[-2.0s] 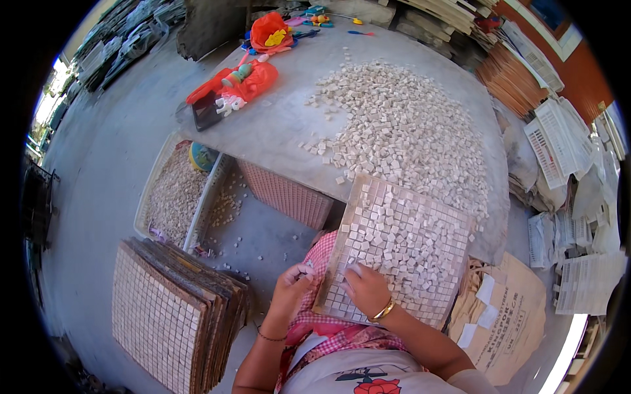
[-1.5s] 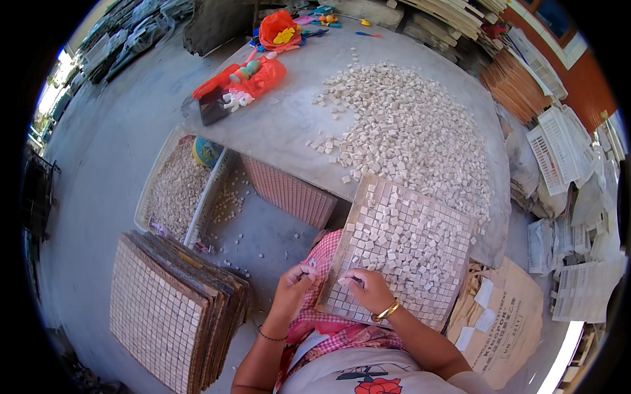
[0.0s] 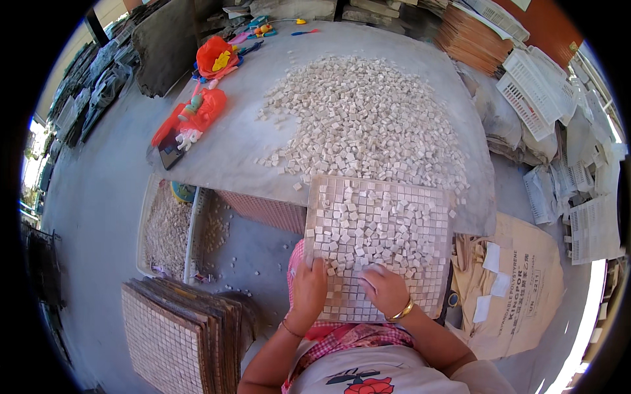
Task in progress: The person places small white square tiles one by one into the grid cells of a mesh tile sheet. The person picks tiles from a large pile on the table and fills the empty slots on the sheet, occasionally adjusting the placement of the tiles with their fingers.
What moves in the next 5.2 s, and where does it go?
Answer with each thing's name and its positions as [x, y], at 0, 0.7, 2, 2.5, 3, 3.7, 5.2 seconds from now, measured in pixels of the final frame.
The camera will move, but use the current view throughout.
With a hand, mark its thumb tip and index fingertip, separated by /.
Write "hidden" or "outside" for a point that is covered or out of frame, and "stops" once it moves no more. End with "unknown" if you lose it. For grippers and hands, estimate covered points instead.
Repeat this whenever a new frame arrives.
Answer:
left hand: [324, 268]/[320, 266] [321, 281]/[321, 278] [329, 260]/[328, 255] [322, 271]/[321, 265] [349, 295]/[351, 296] [363, 299]/[365, 304] [337, 315]/[337, 311]
right hand: [362, 283]/[363, 277] [340, 280]/[344, 272] [351, 276]/[352, 266] [364, 264]/[365, 265] [384, 276]/[380, 280] [371, 298]/[369, 293] [371, 301]/[369, 297]

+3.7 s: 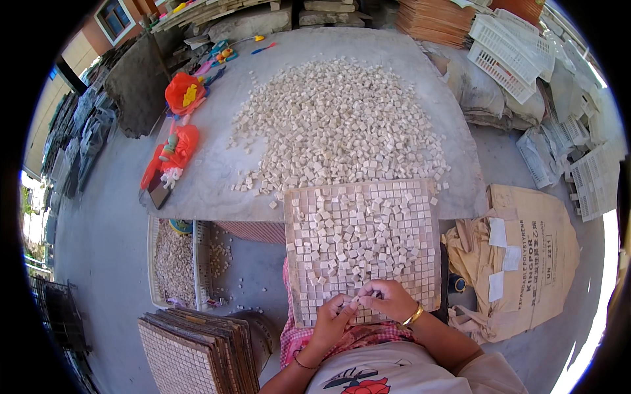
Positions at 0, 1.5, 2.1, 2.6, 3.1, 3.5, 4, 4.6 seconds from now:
left hand: [355, 303]/[358, 307] [333, 321]/[334, 317] [343, 330]/[344, 321] [337, 328]/[339, 322] [337, 329]/[339, 322] [336, 328]/[339, 322] [336, 326]/[338, 320] [333, 322]/[336, 315]
right hand: [362, 300]/[361, 295] [364, 303]/[363, 299] [360, 322]/[355, 312] [363, 319]/[358, 308] [360, 323]/[354, 310] [363, 316]/[358, 306] [363, 316]/[358, 305] [365, 309]/[362, 303]

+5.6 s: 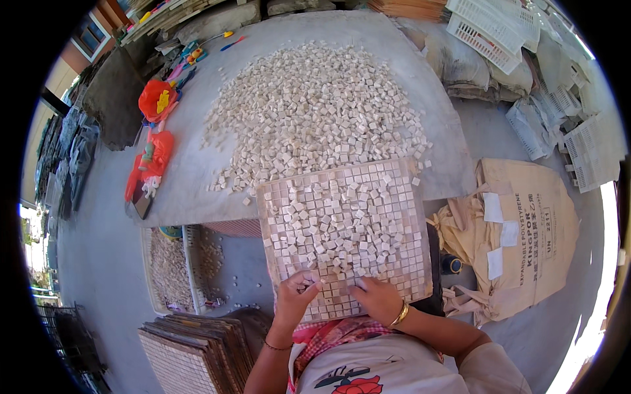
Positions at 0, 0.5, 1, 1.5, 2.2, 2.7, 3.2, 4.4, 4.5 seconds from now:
left hand: [323, 284]/[320, 285] [281, 284]/[286, 290] [304, 281]/[300, 272] [308, 288]/[303, 284] [307, 282]/[304, 277] [294, 285]/[302, 289] [316, 299]/[325, 301] [355, 297]/[354, 287] [355, 295]/[353, 288]
right hand: [359, 299]/[353, 292] [360, 299]/[357, 289] [395, 279]/[386, 289] [396, 281]/[387, 289] [396, 281]/[388, 289] [372, 300]/[371, 293] [364, 303]/[364, 294] [377, 300]/[380, 294] [373, 303]/[376, 297]

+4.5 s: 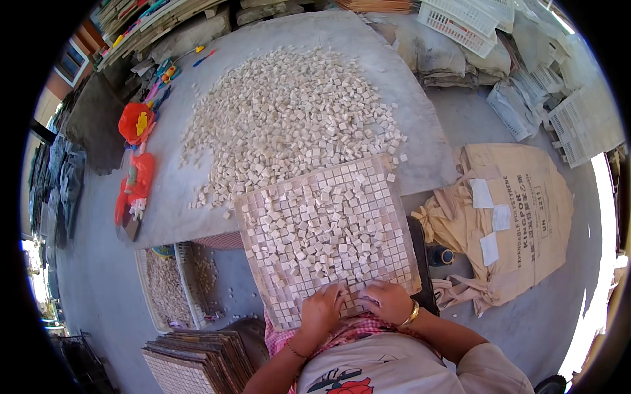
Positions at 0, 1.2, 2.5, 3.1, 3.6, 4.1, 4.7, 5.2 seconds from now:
handful of small white tiles: hidden hidden [402, 274] [413, 277] [415, 275] [349, 312] [304, 313] [294, 316]
left hand: [343, 296]/[340, 290] [344, 294]/[343, 288] [351, 290]/[356, 284] [354, 289]/[355, 285] [351, 284]/[358, 276] [354, 306]/[358, 299] [301, 296]/[309, 300] [291, 299]/[296, 303]
right hand: [361, 304]/[364, 297] [377, 276]/[376, 272] [394, 279]/[391, 279] [401, 282]/[398, 283] [404, 278]/[399, 278] [357, 311]/[349, 301] [366, 312]/[365, 304] [367, 310]/[367, 305]

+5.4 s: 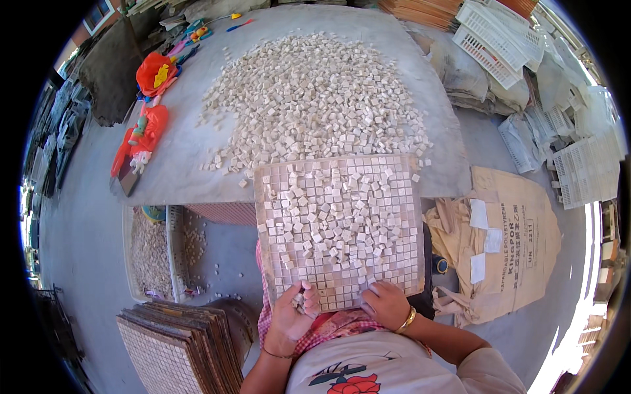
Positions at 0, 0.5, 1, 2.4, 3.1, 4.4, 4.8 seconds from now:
handful of small white tiles: [299, 300] [305, 304] [304, 305] [309, 298] [308, 303] [302, 320] [327, 323]
small white square tile: hidden hidden hidden hidden hidden [357, 276] [366, 266]
left hand: [297, 282]/[304, 287] [301, 283]/[308, 288] [300, 284]/[307, 289] [310, 278]/[321, 284] [309, 281]/[320, 289] [301, 303]/[311, 307] [331, 302]/[338, 315]
right hand: [363, 305]/[365, 298] [360, 303]/[362, 294] [361, 292]/[364, 287] [360, 279]/[359, 274] [355, 287]/[351, 279] [360, 274]/[348, 271] [361, 271]/[359, 266]

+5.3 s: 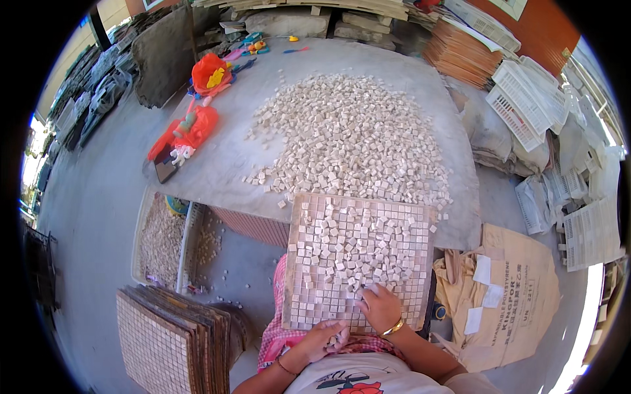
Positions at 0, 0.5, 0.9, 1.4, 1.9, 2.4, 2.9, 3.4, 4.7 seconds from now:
handful of small white tiles: [334, 342] [327, 335] [323, 335] [333, 339] [333, 337] [334, 337] [333, 336] [303, 320] hidden
left hand: [343, 321]/[343, 336] [331, 316]/[334, 329] [328, 316]/[334, 327] [340, 323]/[342, 335] [339, 321]/[341, 334] [340, 320]/[342, 334] [339, 320]/[342, 332] [301, 304]/[308, 307] [343, 309]/[346, 298]
right hand: [359, 303]/[363, 296] [353, 311]/[356, 303] [365, 301]/[358, 303] [362, 305]/[364, 299] [363, 304]/[363, 300] [364, 305]/[363, 296] [365, 302]/[364, 295] [380, 323]/[382, 316] [372, 302]/[370, 291]

